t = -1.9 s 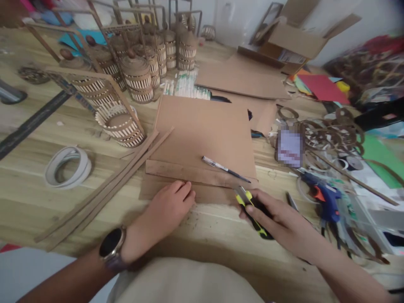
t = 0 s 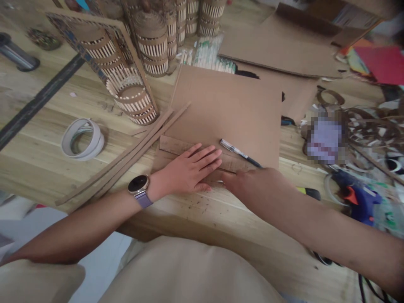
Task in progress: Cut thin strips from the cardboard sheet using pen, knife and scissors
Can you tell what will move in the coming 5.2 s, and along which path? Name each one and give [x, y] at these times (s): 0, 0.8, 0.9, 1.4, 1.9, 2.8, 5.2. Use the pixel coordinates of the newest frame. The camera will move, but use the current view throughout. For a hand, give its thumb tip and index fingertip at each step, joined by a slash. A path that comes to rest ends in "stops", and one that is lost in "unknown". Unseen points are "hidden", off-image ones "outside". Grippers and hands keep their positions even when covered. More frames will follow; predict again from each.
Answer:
yellow and black utility knife: [227, 183] [225, 183] [226, 183] [232, 185] [240, 187] [255, 191] hidden
right hand: [249, 185]/[228, 180] [249, 187]/[231, 186] [250, 188]/[232, 186] [259, 189]/[241, 190] [265, 189]/[246, 190] [277, 189]/[249, 187] unknown

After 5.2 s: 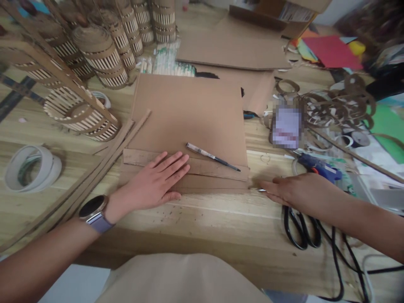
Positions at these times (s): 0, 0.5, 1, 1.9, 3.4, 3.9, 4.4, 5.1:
yellow and black utility knife: hidden [270, 192] [247, 190] [205, 188] [241, 191] [260, 192] [282, 192] [207, 183]
left hand: [183, 195]/[189, 167] [183, 195]/[189, 167] [183, 194]/[189, 167] [184, 194]/[190, 164] [183, 195]/[190, 166] [183, 195]/[190, 166] [183, 194]/[189, 165] [169, 169]/[177, 150]

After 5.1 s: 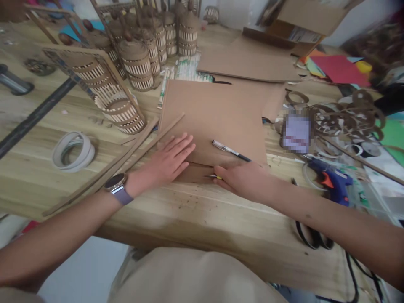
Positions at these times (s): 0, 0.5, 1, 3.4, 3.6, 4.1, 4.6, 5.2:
yellow and black utility knife: [221, 178] [207, 178] [203, 177] hidden [261, 187] [194, 177] [191, 177] [196, 177]
right hand: [217, 179]/[222, 177] [202, 179]/[209, 177] [208, 176]/[206, 177] unknown

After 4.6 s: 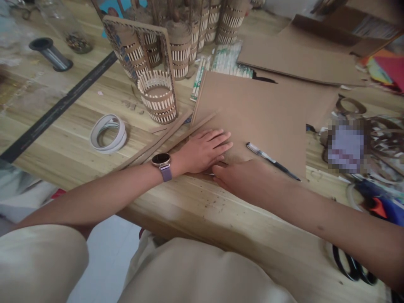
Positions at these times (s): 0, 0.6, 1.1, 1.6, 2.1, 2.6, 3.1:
yellow and black utility knife: [218, 177] [224, 178] [242, 184] [262, 190] [224, 183] [226, 183] hidden
large brown cardboard sheet: [249, 129] [249, 129] [249, 129] [258, 134] stops
left hand: [223, 157]/[230, 145] [222, 161]/[231, 146] [228, 164]/[235, 147] [232, 165]/[241, 151] [231, 166]/[241, 152] stops
right hand: [226, 174]/[221, 174] [240, 175]/[230, 179] unknown

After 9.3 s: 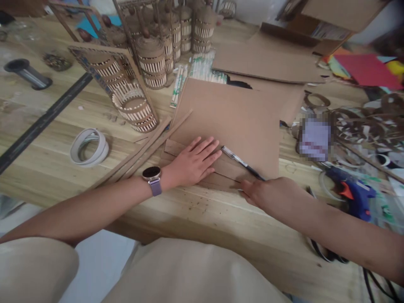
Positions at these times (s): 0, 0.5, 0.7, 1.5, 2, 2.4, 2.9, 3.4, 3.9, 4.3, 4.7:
yellow and black utility knife: [247, 194] [277, 202] [288, 205] [279, 155] [296, 162] stops
large brown cardboard sheet: [225, 134] [225, 134] [225, 134] [231, 139] [229, 137] [230, 136] [224, 132] [224, 141] stops
right hand: [249, 189]/[247, 189] [280, 198]/[272, 193] [287, 202]/[286, 200] [267, 154]/[268, 144] [232, 193]/[229, 178] [236, 188]/[231, 175] [236, 176]/[229, 172] [237, 189]/[234, 187] [242, 191]/[233, 184] stops

